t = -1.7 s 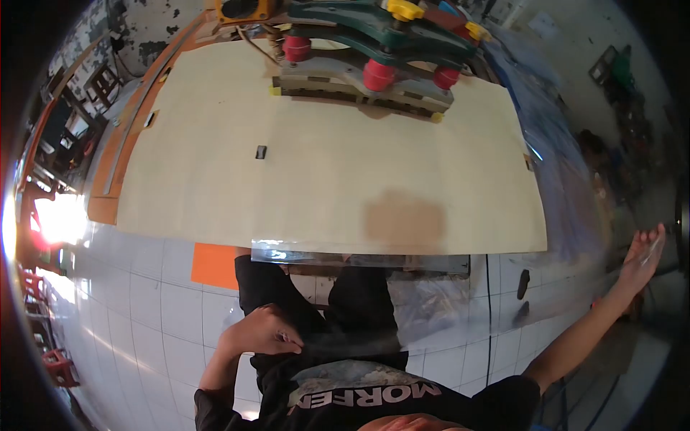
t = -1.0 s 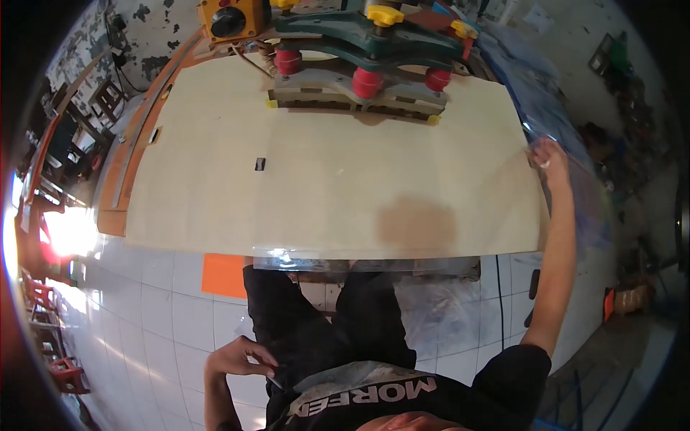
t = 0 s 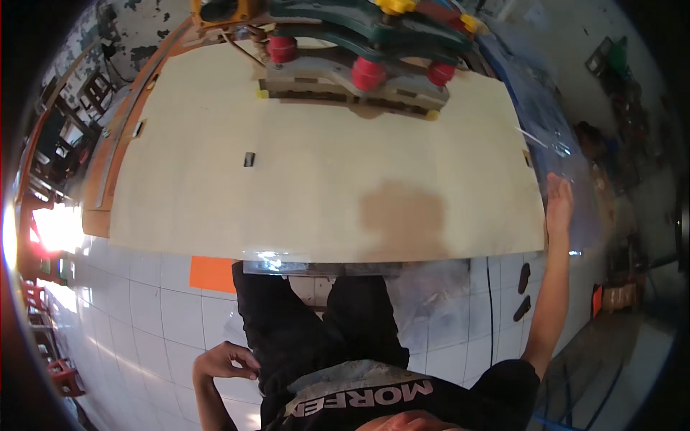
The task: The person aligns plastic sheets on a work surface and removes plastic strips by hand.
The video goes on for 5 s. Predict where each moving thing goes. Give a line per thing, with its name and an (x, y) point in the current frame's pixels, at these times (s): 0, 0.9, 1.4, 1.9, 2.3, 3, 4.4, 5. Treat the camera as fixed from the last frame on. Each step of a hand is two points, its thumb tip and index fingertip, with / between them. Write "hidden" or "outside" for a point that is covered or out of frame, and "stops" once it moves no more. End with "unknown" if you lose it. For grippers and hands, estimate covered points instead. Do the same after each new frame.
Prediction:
long clear plastic sheet: (442, 302) (300, 204) (358, 314) (292, 280) (298, 280) (297, 339) (261, 302) (316, 172)
left hand: (254, 378)/(257, 369) (81, 202)/(78, 177) (117, 325)/(110, 305) (116, 359)/(112, 352) (146, 342)/(132, 310) (272, 344)/(277, 337) unknown
right hand: (564, 181)/(557, 176) (555, 166)/(552, 170) (595, 215)/(589, 212) (481, 154)/(468, 163) (476, 166)/(461, 166) (295, 330)/(290, 318) (504, 294)/(509, 288) (523, 152)/(522, 138)

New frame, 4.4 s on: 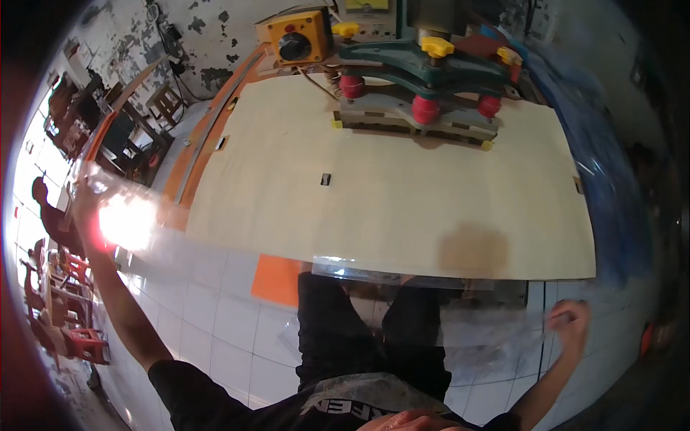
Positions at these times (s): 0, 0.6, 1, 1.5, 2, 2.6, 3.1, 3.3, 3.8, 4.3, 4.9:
long clear plastic sheet: (323, 296) (383, 195) (383, 186) (380, 180) (378, 185) (379, 184) (407, 180) (419, 181) (421, 177) (394, 171) (364, 173)
left hand: (94, 189)/(91, 179) (220, 146)/(205, 138) (271, 150)/(255, 140) (269, 146)/(245, 141) (270, 146)/(245, 139) stops
right hand: (547, 319)/(552, 314) (571, 178)/(571, 164) (578, 176)/(587, 164) (590, 180)/(593, 173) (587, 184)/(591, 179) (590, 188)/(595, 184) (585, 188)/(589, 184) (584, 188)/(590, 184) (581, 162)/(585, 159) (474, 168)/(482, 151) (475, 167)/(479, 151)

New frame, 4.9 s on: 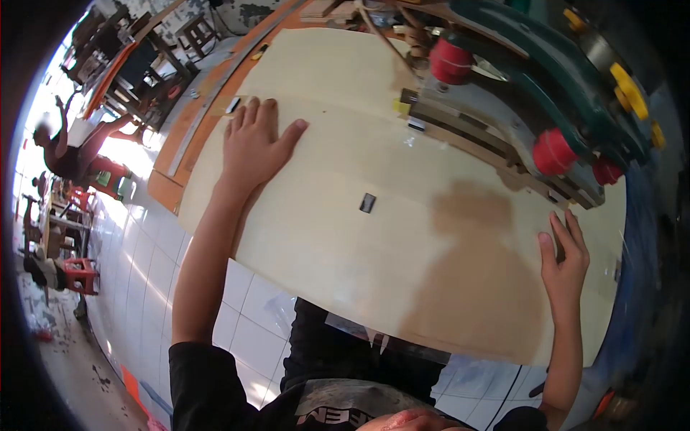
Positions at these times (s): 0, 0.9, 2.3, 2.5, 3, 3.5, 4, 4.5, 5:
long clear plastic sheet: (420, 205) (423, 204) (431, 208) (423, 207) (438, 201) (444, 201) (450, 203) (449, 207) (445, 213)
right hand: (545, 235)/(554, 215) (545, 236)/(555, 216) (542, 236)/(558, 217) (544, 237)/(559, 218) (546, 238)/(559, 219) (559, 270)/(567, 254) (600, 323)/(598, 316) (611, 331)/(602, 329) (610, 337)/(601, 332)

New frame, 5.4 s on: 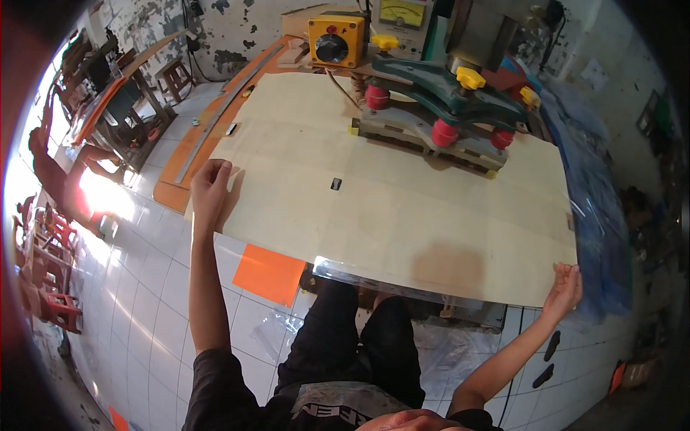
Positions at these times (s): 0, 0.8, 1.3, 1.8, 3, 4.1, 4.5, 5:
right hand: (577, 268)/(568, 268) (576, 268)/(568, 268) (577, 268)/(568, 268) (576, 266)/(568, 266) (571, 264)/(564, 266) (571, 265)/(561, 266) (569, 266)/(559, 266) (514, 205)/(520, 187)

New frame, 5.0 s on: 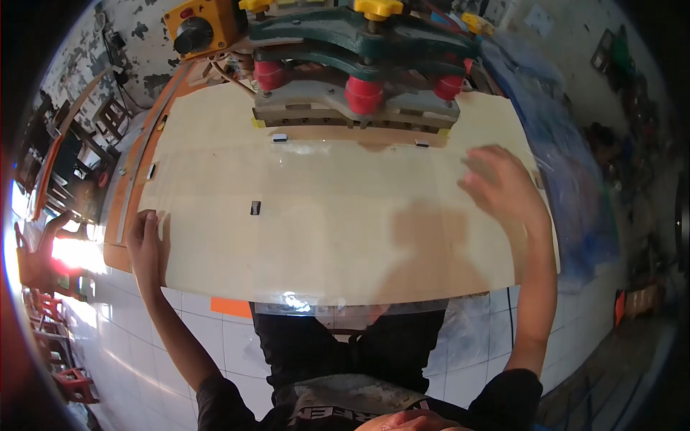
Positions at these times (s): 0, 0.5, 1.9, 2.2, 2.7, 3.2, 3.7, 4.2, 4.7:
long clear plastic sheet: (345, 196) (338, 197) (349, 193) (349, 188) (345, 180) (343, 187) (353, 195) (356, 193) (346, 197)
wide clear plastic sheet: (356, 232) (356, 232) (350, 233) (356, 233) (359, 222) (357, 225) (377, 226) (381, 222) (359, 228)
left hand: (150, 213)/(155, 216) (168, 214)/(166, 213) (236, 142)/(243, 138) (234, 155)/(238, 159) (208, 145)/(211, 154) (208, 149)/(219, 148) (220, 146)/(225, 142) (223, 140)/(226, 139) (256, 143)/(250, 149)
right hand: (471, 179)/(475, 155) (451, 181)/(459, 157) (466, 183)/(471, 177) (504, 163)/(508, 162) (520, 148)/(515, 155) (509, 160)/(501, 151) (484, 156)/(492, 152) (477, 152)/(476, 151) (480, 151)/(475, 142)

